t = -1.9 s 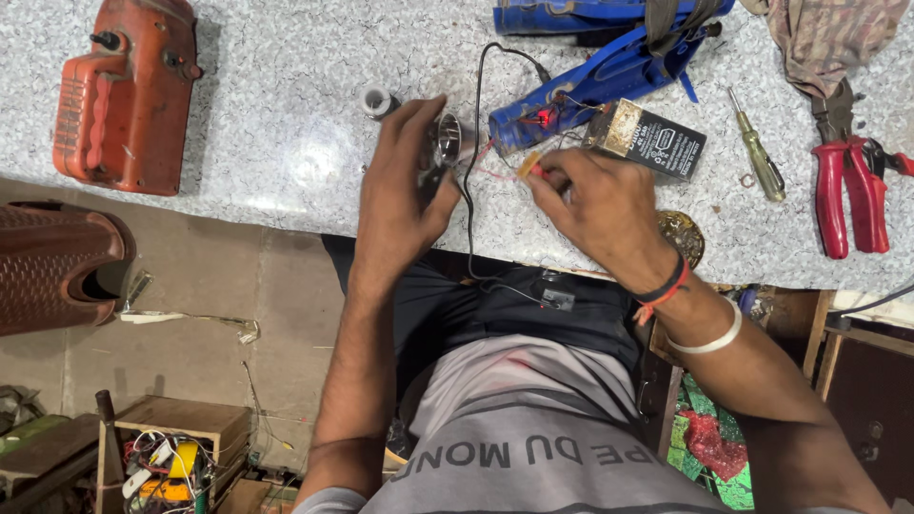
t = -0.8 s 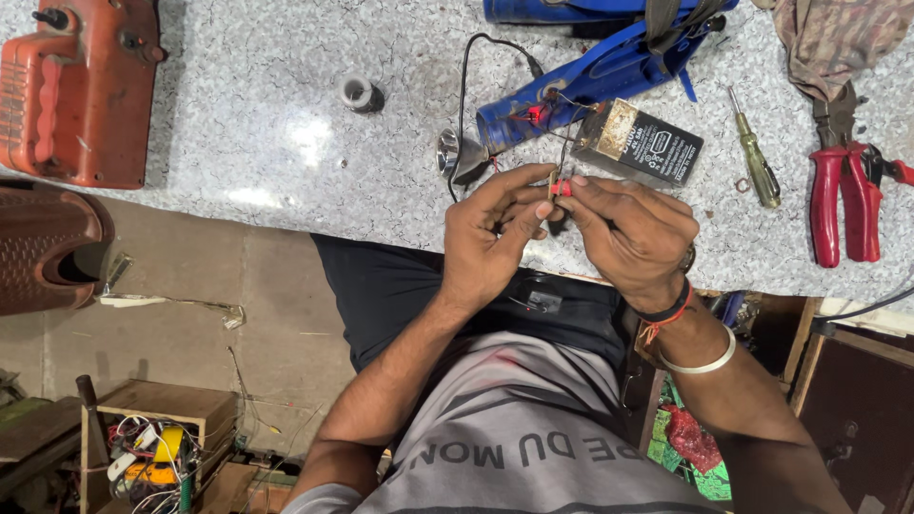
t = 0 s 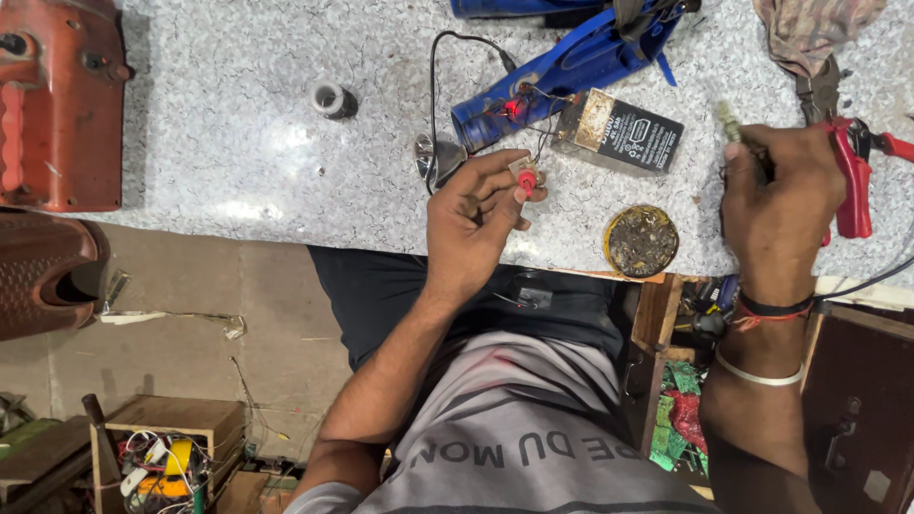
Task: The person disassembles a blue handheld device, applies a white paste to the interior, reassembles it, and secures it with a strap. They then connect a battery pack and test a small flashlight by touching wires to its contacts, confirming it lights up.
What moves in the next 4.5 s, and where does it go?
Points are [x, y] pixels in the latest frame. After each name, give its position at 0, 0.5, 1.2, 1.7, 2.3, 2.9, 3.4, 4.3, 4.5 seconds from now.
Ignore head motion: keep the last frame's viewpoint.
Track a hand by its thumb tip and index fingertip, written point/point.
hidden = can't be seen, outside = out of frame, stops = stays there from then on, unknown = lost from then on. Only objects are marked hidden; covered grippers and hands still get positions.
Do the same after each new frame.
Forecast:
red switch on small circuit board: [527, 180] [532, 175] [534, 177] [531, 178] [535, 181] [530, 178] [484, 179] [485, 182] [513, 184]
yellow-green tester screwdriver: [730, 126] [568, 216] [574, 221] [571, 217] [574, 208] [564, 214] [747, 170] [738, 175] [738, 175]
small red wire cutters: [874, 141] [874, 141] [874, 141] [874, 141] [874, 141] [874, 141] [874, 141] [878, 149] [833, 166]
left hand: [523, 191]/[523, 154] [531, 195]/[528, 157] [530, 192]/[528, 158] [531, 192]/[530, 158] [534, 197]/[532, 156] [525, 195]/[523, 156] [480, 183]/[484, 160] [484, 195]/[479, 160] [513, 205]/[505, 152]
right hand: [739, 154]/[750, 146] [571, 230]/[566, 184] [577, 237]/[571, 198] [576, 232]/[571, 193] [588, 227]/[575, 192] [571, 233]/[560, 194] [716, 174]/[740, 157] [899, 153]/[901, 145] unknown

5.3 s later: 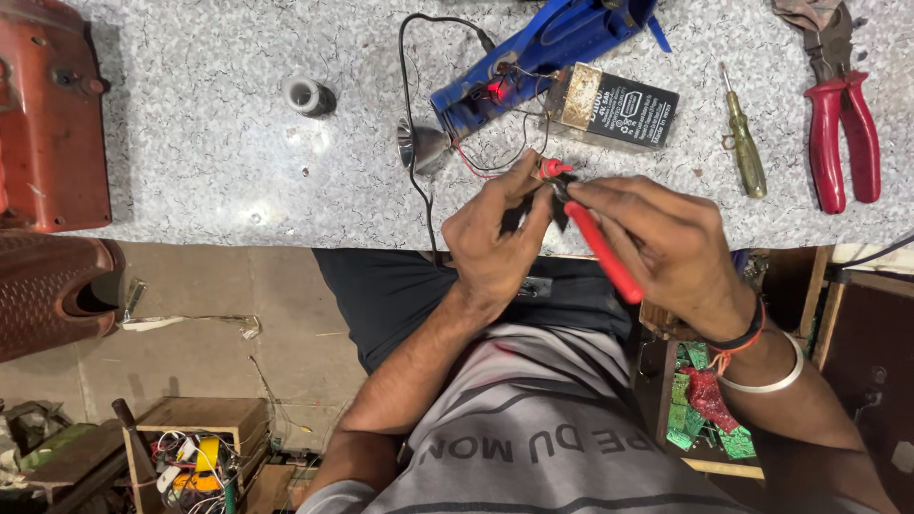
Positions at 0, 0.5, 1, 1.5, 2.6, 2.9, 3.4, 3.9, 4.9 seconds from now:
silver flashlight reflector head: [420, 146] [420, 146] [420, 146] [420, 146] [420, 146] [420, 146] [420, 146] [424, 140] [524, 185]
red switch on small circuit board: [551, 168] [547, 178] [539, 181] [546, 178] [561, 166] [569, 166] [577, 146] [572, 151] [572, 154]
small red wire cutters: [596, 236] [562, 254] [551, 253] [563, 251] [840, 90] stops
thin black charging cable: [408, 114] [408, 114] [408, 114] [408, 114] [408, 114] [408, 114] [408, 114] [377, 109] [373, 118]
left hand: [549, 190]/[527, 152] [542, 196]/[519, 175] [537, 199]/[512, 190] [543, 196]/[522, 187] [556, 180]/[540, 148] [554, 181]/[527, 140] [427, 180]/[368, 132] [400, 170]/[416, 101] [560, 189]/[540, 122]
right hand: [595, 215]/[581, 185] [586, 231]/[566, 206] [576, 233]/[560, 206] [578, 222]/[566, 196] [899, 62]/[873, 69] [613, 184]/[623, 134] [584, 160]/[575, 133] [574, 165]/[569, 136] [577, 167]/[573, 140]

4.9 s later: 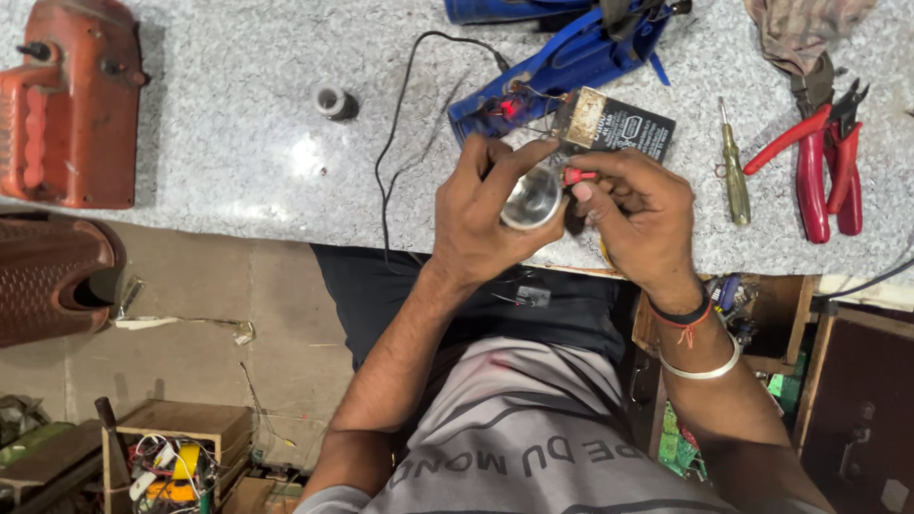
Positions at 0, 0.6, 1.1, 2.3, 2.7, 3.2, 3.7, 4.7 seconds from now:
silver flashlight reflector head: [528, 197] [509, 200] [502, 206] [496, 207] [500, 210] [479, 194] [482, 186] [470, 188]
red switch on small circuit board: [574, 176] [562, 183] [562, 185] [560, 185] [561, 180] [527, 161] [543, 175] [545, 185]
small red wire cutters: [824, 136] [824, 136] [824, 136] [824, 136] [824, 136] [798, 139] [893, 114] [594, 234]
left hand: [562, 207]/[546, 142] [549, 203]/[520, 175] [549, 207]/[515, 180] [545, 205]/[506, 181] [544, 203]/[506, 182] [520, 191]/[482, 167] [526, 185]/[492, 158] [519, 205]/[492, 166]
right hand: [579, 188]/[576, 163] [577, 190]/[569, 169] [585, 176]/[563, 166] [583, 188]/[556, 165] [590, 174]/[555, 155] [808, 165]/[823, 116] [865, 140]/[878, 117] [549, 208]/[577, 180]

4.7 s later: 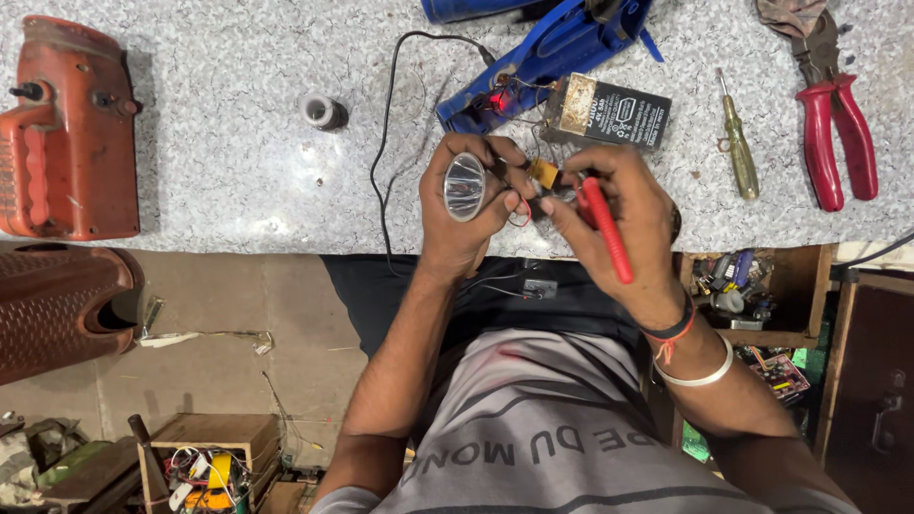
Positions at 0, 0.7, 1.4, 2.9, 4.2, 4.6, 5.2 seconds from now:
silver flashlight reflector head: [467, 186] [469, 183] [483, 168] [498, 186] [496, 194] stops
red switch on small circuit board: [544, 174] [558, 158] [532, 148] [543, 163] [560, 162] stops
small red wire cutters: [597, 221] [585, 220] [577, 205] [620, 200] [582, 236] stops
left hand: [519, 197]/[488, 160] [523, 193]/[493, 157] [535, 175]/[507, 148] [545, 186]/[514, 152] stops
right hand: [550, 197]/[577, 167] [563, 175]/[574, 153] [567, 161]/[581, 138] [567, 180]/[577, 159] [575, 204]/[562, 182] [573, 203]/[560, 183] [567, 201]/[557, 180]

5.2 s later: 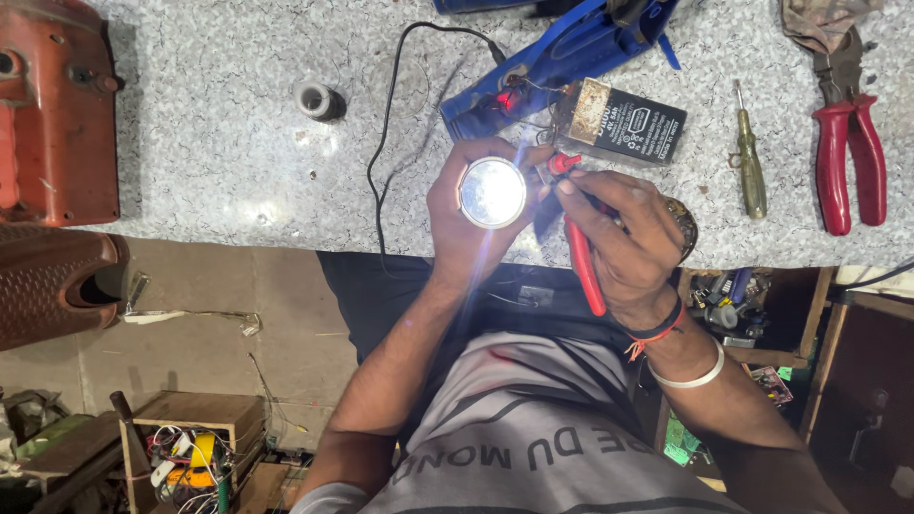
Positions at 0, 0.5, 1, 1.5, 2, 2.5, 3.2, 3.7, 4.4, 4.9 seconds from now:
silver flashlight reflector head: [493, 193] [471, 180] [456, 165] [470, 170] [477, 184] [489, 197] [486, 199] [480, 191] [484, 194] [474, 183]
red switch on small circuit board: [560, 164] [535, 149] [525, 144] [539, 160] [543, 168] [562, 174] [557, 176] [554, 179] [553, 181] [546, 180]
small red wire cutters: [580, 246] [626, 255] [830, 117] [875, 117] stops
left hand: [547, 188]/[514, 157] [530, 177]/[496, 144] [516, 168]/[481, 133] [528, 174]/[497, 131] [530, 184]/[500, 143] [545, 194]/[511, 156] [549, 196]/[509, 160] [543, 194]/[508, 155] [538, 196]/[508, 161] [532, 184]/[501, 152]
right hand: [568, 206]/[560, 185] [617, 183]/[612, 172] [889, 124]/[878, 76] [562, 179]/[568, 129] [558, 187]/[571, 137] [588, 159]/[564, 177] [586, 164]/[564, 175] [580, 176]/[565, 162] [549, 196]/[559, 167] [539, 204]/[556, 155]

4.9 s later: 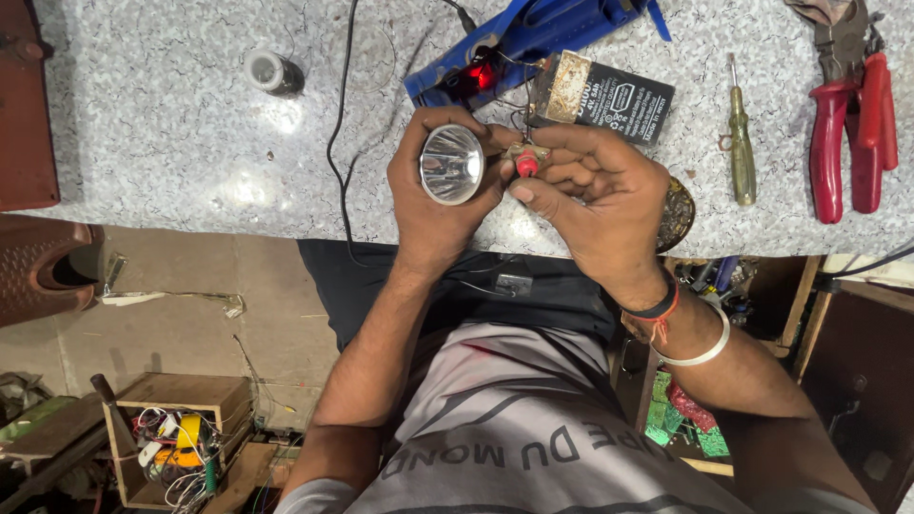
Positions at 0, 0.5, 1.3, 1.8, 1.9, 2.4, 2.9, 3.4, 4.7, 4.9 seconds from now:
silver flashlight reflector head: [451, 164] [444, 163] [446, 157] [445, 155] [447, 155] [489, 187] [481, 185] [476, 178] stops
red switch on small circuit board: [527, 161] [521, 163] [525, 166] [526, 165] [529, 165] [551, 163] [555, 165] [554, 170] [567, 160] [554, 167]
left hand: [513, 165]/[479, 130] [508, 164]/[470, 131] [512, 167]/[474, 132] [511, 168]/[478, 119] [513, 169]/[481, 120] [542, 191]/[517, 148] [541, 192]/[520, 147] [542, 188]/[512, 140] stops
right hand: [520, 187]/[538, 135] [525, 195]/[541, 131] [547, 166]/[551, 163] [557, 169]/[559, 143] [550, 180]/[566, 137] [553, 179]/[561, 144] [555, 186]/[589, 136] [537, 180]/[562, 152] [550, 183]/[576, 144] [559, 189]/[563, 148]

